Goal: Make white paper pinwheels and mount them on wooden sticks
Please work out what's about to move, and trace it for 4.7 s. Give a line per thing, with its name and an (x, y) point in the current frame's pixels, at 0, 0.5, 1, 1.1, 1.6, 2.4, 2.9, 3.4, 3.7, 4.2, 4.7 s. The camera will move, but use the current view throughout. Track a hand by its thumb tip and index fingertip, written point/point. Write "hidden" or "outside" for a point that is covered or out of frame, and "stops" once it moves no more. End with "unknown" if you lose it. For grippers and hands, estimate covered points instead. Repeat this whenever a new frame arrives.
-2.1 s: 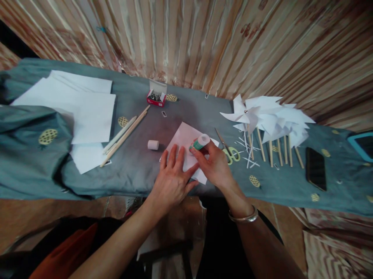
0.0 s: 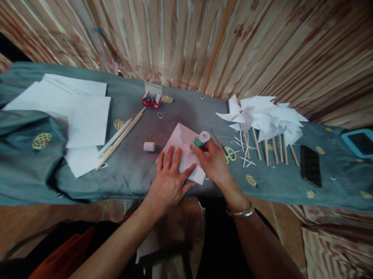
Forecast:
green and white glue stick: (199, 141) (198, 140) (209, 137) (211, 137) (208, 144) (191, 153) (188, 157) (182, 161) (152, 144) stops
white glue stick cap: (149, 146) (149, 146) (149, 146) (149, 146) (149, 147) (162, 153) (164, 156) (163, 164) (133, 153) stops
white paper square with diagonal cuts: (185, 152) (186, 151) (188, 154) (190, 154) (201, 160) (201, 160) (201, 160) (201, 160) (201, 160) (200, 155) (198, 151)
left hand: (194, 182)/(196, 165) (193, 183)/(196, 165) (191, 179)/(192, 160) (192, 179)/(190, 160) (149, 151)/(155, 138) (171, 161)/(166, 145) (167, 161)/(169, 150) (170, 168)/(171, 157) (146, 154)/(144, 146) (179, 177)/(184, 167) (185, 174)/(187, 171)
right hand: (193, 147)/(194, 143) (190, 144)/(191, 142) (213, 131)/(210, 134) (216, 131)/(211, 135) (214, 139)/(213, 140) (195, 156)/(196, 149) (189, 159)/(192, 152) (180, 164)/(182, 156) (204, 155)/(201, 150) (204, 165)/(192, 160) (208, 169)/(194, 162)

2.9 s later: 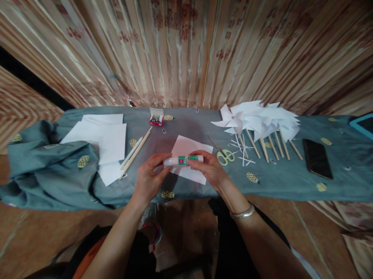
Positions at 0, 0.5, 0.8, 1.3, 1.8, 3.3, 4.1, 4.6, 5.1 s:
green and white glue stick: (188, 160) (184, 165) (159, 154) stops
white glue stick cap: (168, 162) (169, 168) (146, 163) stops
left hand: (172, 165)/(172, 157) (175, 171)/(175, 163) (156, 163)/(154, 156) (184, 179)/(187, 170) (188, 176)/(191, 173) (192, 179)/(198, 175) stops
right hand: (187, 162)/(190, 157) (182, 167)/(184, 161) (202, 158)/(199, 154) (204, 167)/(194, 164) (209, 171)/(196, 165) (198, 169)/(198, 172) (198, 168)/(198, 171) (201, 167)/(193, 165) (201, 171)/(190, 166)

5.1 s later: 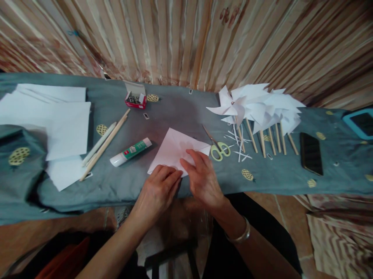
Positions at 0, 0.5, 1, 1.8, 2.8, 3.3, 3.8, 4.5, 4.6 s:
white paper square with diagonal cuts: (181, 156) (181, 158) (177, 160) (179, 163) (188, 165) (186, 164) stops
left hand: (180, 179)/(186, 174) (180, 179)/(184, 174) (162, 171)/(168, 167) (184, 192)/(188, 187) (182, 193)/(187, 190) (179, 195)/(185, 190) (179, 196)/(189, 184) (180, 193)/(188, 184) (179, 193)/(188, 183)
right hand: (191, 169)/(178, 162) (195, 163)/(184, 152) (205, 158)/(198, 152) (206, 162)/(200, 155) (217, 178)/(202, 173) (199, 181)/(193, 181) (189, 170)/(187, 172) stops

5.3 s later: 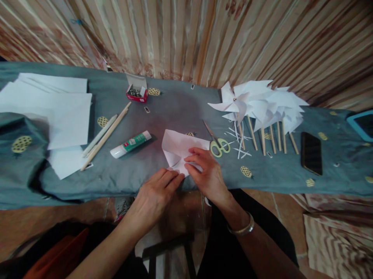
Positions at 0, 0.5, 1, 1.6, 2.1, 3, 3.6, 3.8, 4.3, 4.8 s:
white paper square with diagonal cuts: (183, 156) (182, 156) (184, 155) (175, 156) (181, 160) (182, 165) (179, 165) (176, 164) (177, 164) (180, 164)
left hand: (177, 186)/(185, 178) (179, 186)/(184, 177) (180, 182)/(185, 176) (155, 167)/(164, 163) (186, 188)/(191, 176) (182, 191)/(186, 184) (165, 191)/(165, 193) (143, 172)/(145, 170) (152, 163)/(159, 161) (166, 163)/(172, 162)
right hand: (188, 163)/(184, 163) (190, 167)/(179, 162) (199, 154)/(188, 140) (198, 153)/(195, 144) (204, 161)/(203, 153) (207, 179)/(197, 176) (194, 175)/(189, 175) (193, 174)/(188, 175) (191, 175)/(187, 177) (189, 173)/(187, 176)

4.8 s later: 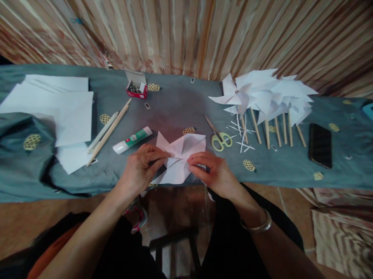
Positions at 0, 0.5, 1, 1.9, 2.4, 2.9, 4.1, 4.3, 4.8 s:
left hand: (166, 158)/(172, 157) (171, 154)/(173, 149) (171, 153)/(171, 137) stops
right hand: (190, 167)/(187, 170) (189, 163)/(189, 167) (189, 161)/(189, 166) (189, 160)/(190, 164) (189, 160)/(190, 165) (189, 160)/(189, 164) (187, 160)/(181, 158) (188, 160)/(182, 158) (189, 160)/(184, 159)

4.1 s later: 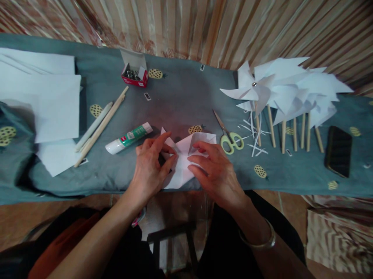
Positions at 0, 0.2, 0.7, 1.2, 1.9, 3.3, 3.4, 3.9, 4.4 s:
right hand: (193, 165)/(185, 162) (194, 164)/(187, 161) (195, 164)/(189, 162) (197, 165)/(192, 166) (209, 178)/(201, 179) (193, 163)/(193, 167) (193, 163)/(193, 166) (193, 163)/(192, 166) (192, 164)/(190, 165)

